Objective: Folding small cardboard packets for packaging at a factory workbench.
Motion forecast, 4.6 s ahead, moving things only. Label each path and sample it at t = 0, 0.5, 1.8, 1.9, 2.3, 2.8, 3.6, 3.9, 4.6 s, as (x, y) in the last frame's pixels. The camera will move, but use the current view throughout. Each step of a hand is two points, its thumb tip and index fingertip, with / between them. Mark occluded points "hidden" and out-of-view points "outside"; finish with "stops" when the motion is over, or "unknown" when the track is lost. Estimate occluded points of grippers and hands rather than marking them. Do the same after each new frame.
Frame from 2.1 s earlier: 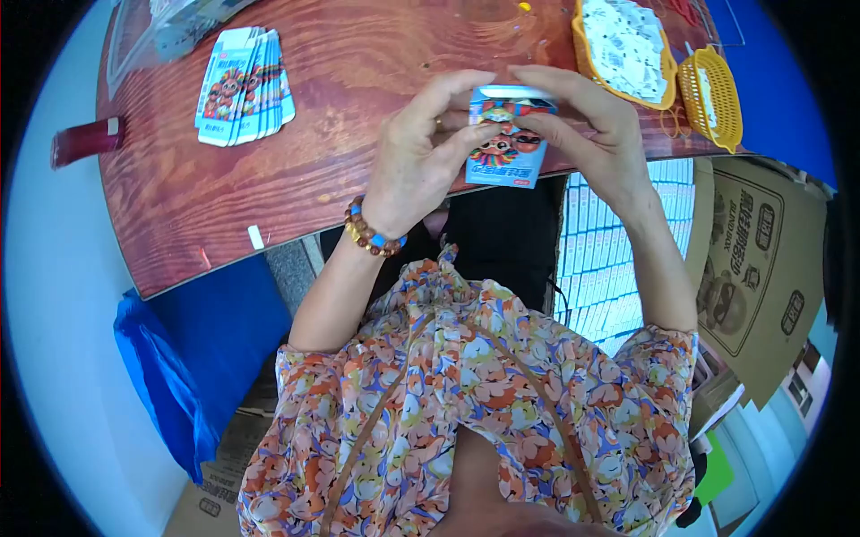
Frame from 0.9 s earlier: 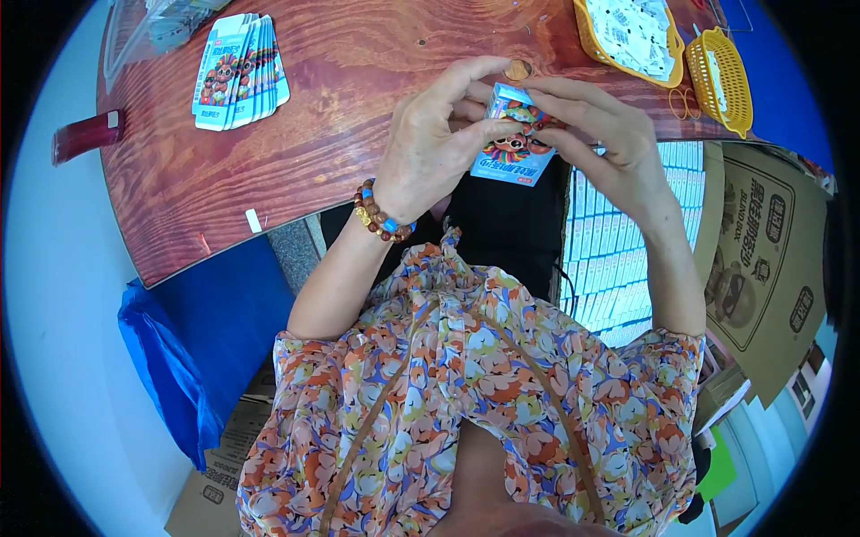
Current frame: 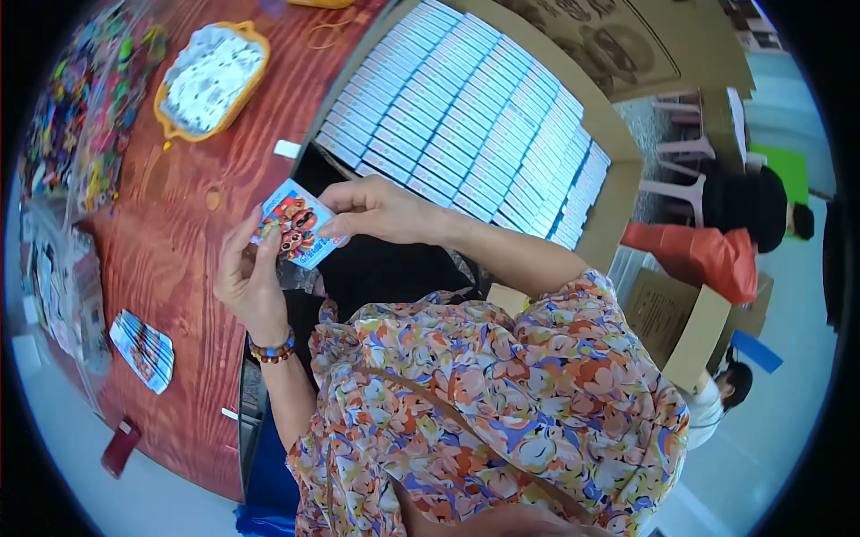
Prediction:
small blue cartoon box: (297, 224) (547, 202) hidden hidden hidden hidden hidden hidden hidden
large cardboard carton of packed boxes: (470, 134) (470, 134) (471, 148) (468, 146) (468, 140) (482, 153) (338, 188) stops
small blue cartoon box: (136, 354) (136, 354) (136, 354) (136, 354) (136, 354) (136, 354) (136, 354) (143, 341) (173, 315)
left hand: (271, 234)/(257, 211) (424, 214)/(418, 171) (329, 164)/(319, 165) (336, 160)/(328, 167) (330, 159)/(315, 160) (339, 167)/(325, 157) (209, 337)/(189, 335) (162, 338)/(135, 367) (213, 320)/(144, 334)
right hand: (321, 236)/(308, 228) (548, 198)/(550, 198) (608, 121)/(618, 112) (607, 122)/(616, 113) (603, 119)/(608, 118) (613, 122)/(621, 119) (448, 56)/(431, 34) (269, 186)/(239, 188) (167, 300)/(147, 290)

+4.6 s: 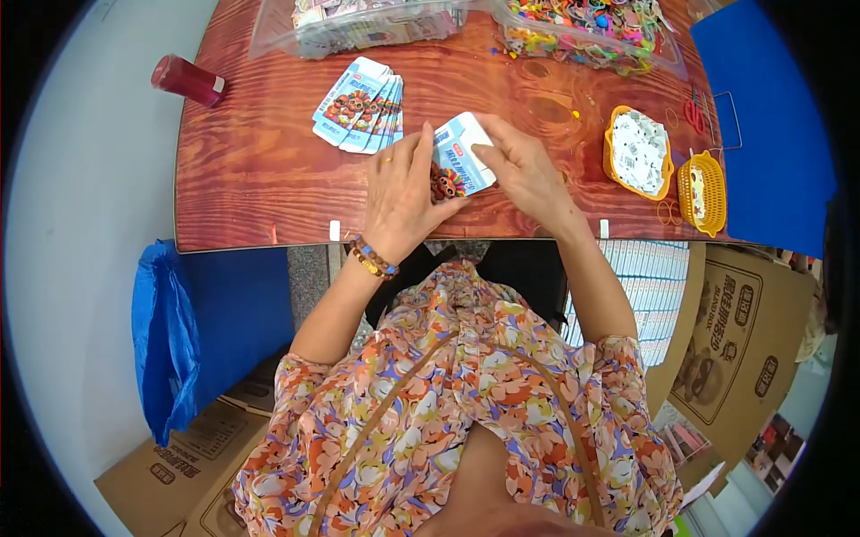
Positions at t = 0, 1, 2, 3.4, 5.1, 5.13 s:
small blue cartoon box: (456, 160) (481, 157) (487, 191) (488, 201) (379, 110) (383, 106)
left hand: (455, 199)/(426, 126) (470, 174)/(450, 126) (479, 196)/(464, 142) (485, 193)/(482, 161) (405, 136)/(358, 107) (409, 133)/(361, 104)
right hand: (474, 154)/(465, 122) (511, 143)/(501, 131) (510, 149)/(492, 141) (513, 175)/(503, 158) outside outside

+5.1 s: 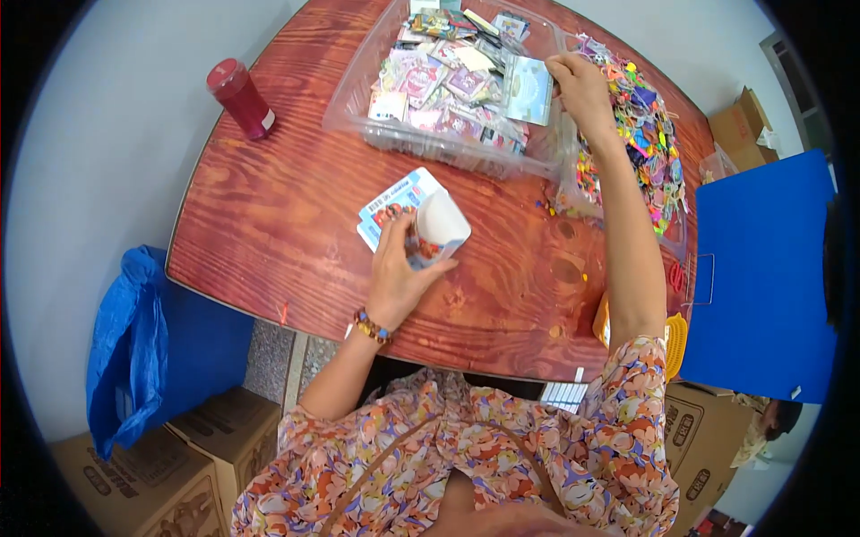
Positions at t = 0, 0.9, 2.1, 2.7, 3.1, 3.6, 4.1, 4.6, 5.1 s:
small blue cartoon box: (437, 231) (504, 238) (532, 252) (551, 229) (547, 244) (538, 252) (563, 252) (560, 287) (568, 316)
small yellow and blue trinket: hidden hidden (560, 165) (593, 208) hidden hidden hidden hidden hidden
small lilac trinket: hidden hidden hidden hidden hidden (627, 201) (613, 232) hidden hidden
left hand: (453, 266)/(416, 219) (500, 272)/(486, 215) (525, 288)/(518, 228) (538, 260)/(535, 207) (534, 275)/(529, 224) (528, 284)/(524, 231) (542, 281)/(545, 230) (546, 318)/(553, 267) (555, 344)/(566, 294)
right hand: (545, 64)/(541, 65) (592, 238)/(592, 222) (566, 178)/(568, 174) (599, 202)/(593, 193) (634, 194)/(631, 191) (627, 208)/(629, 203) (619, 240)/(611, 224) (629, 280)/(632, 261) (615, 325)/(615, 320)

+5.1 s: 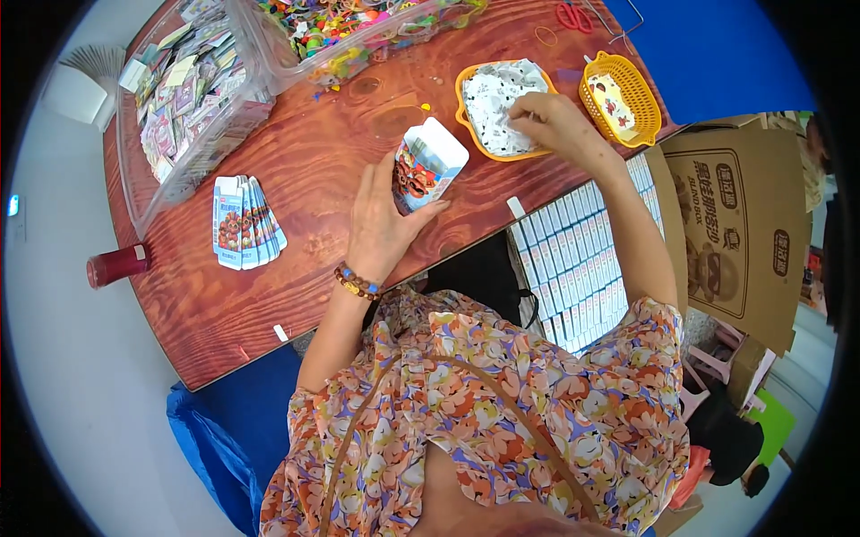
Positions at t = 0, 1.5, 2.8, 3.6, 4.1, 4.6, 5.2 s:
small blue cartoon box: (426, 166) (449, 160) (445, 168) (405, 157) (380, 153) (366, 206) (373, 230)
small white sachet: (508, 121) (463, 140) hidden hidden hidden hidden hidden
left hand: (442, 204)/(399, 150) (451, 198)/(416, 142) (455, 202)/(420, 143) (424, 193)/(370, 146) (398, 185)/(345, 147) (355, 211)/(336, 186) (362, 228)/(340, 198)
right hand: (516, 123)/(516, 117) (495, 152)/(474, 147) (609, 102)/(615, 91) (436, 142)/(428, 128) (399, 168)/(393, 141) (386, 179)/(376, 169) (379, 193)/(367, 190)

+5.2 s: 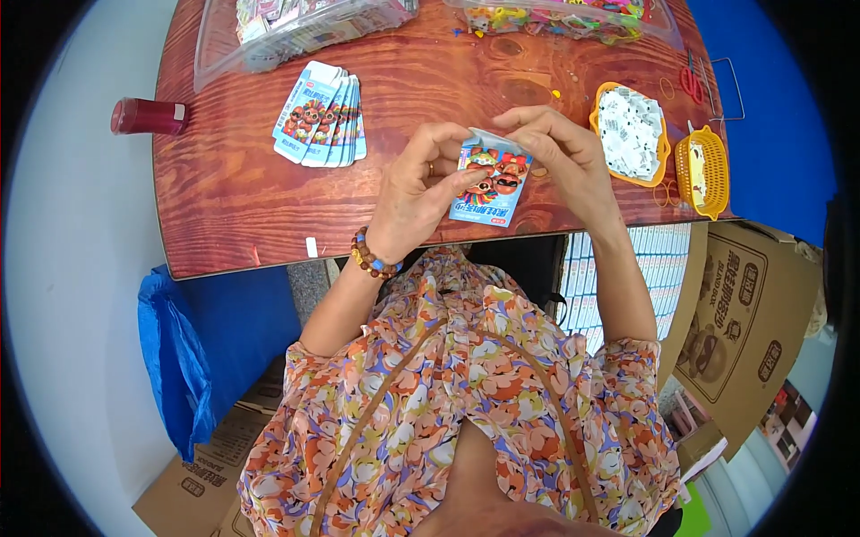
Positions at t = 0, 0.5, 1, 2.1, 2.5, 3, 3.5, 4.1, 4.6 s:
small blue cartoon box: (490, 180) (489, 191) (497, 188) (618, 313) (551, 376) hidden hidden hidden hidden
small blue cartoon box: (304, 111) (304, 111) (304, 111) (304, 111) (304, 111) (304, 111) (307, 108) (440, 159) (469, 147)
left hand: (477, 173)/(468, 135) (484, 183)/(460, 138) (491, 179)/(477, 137) (551, 250)/(564, 224) (532, 245)/(548, 222) (378, 139)/(343, 104) (319, 128)/(285, 99) (444, 205)/(413, 124) (478, 185)/(448, 141)
right hand: (518, 148)/(504, 139) (508, 159)/(493, 146) (514, 169)/(501, 142) (620, 329)/(618, 320) (549, 383)/(555, 380) (557, 354)/(559, 351) (545, 255)/(543, 239) (465, 146)/(448, 130) (498, 174)/(512, 140)

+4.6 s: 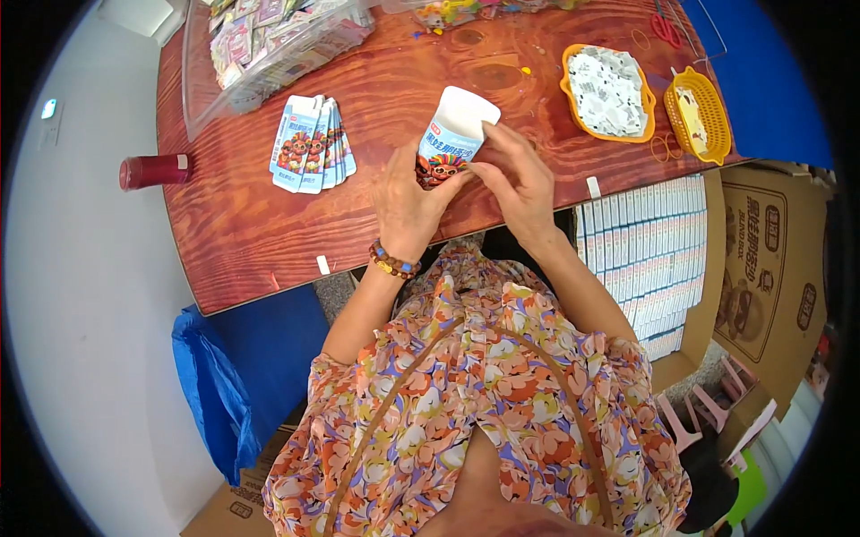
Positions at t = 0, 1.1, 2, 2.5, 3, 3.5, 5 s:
small blue cartoon box: (450, 142) (483, 184) (491, 202) (494, 199) (495, 206) (485, 204) (337, 154)
left hand: (467, 177)/(429, 140) (473, 189)/(457, 142) (481, 202)/(460, 151) (489, 200)/(477, 147) (489, 204)/(483, 156) (478, 188)/(477, 155) (368, 173)/(314, 150)
right hand: (483, 162)/(488, 125) (510, 146)/(497, 112) (513, 161)/(498, 153) (520, 174)/(505, 147) (520, 177)/(507, 159) (513, 172)/(501, 157) outside

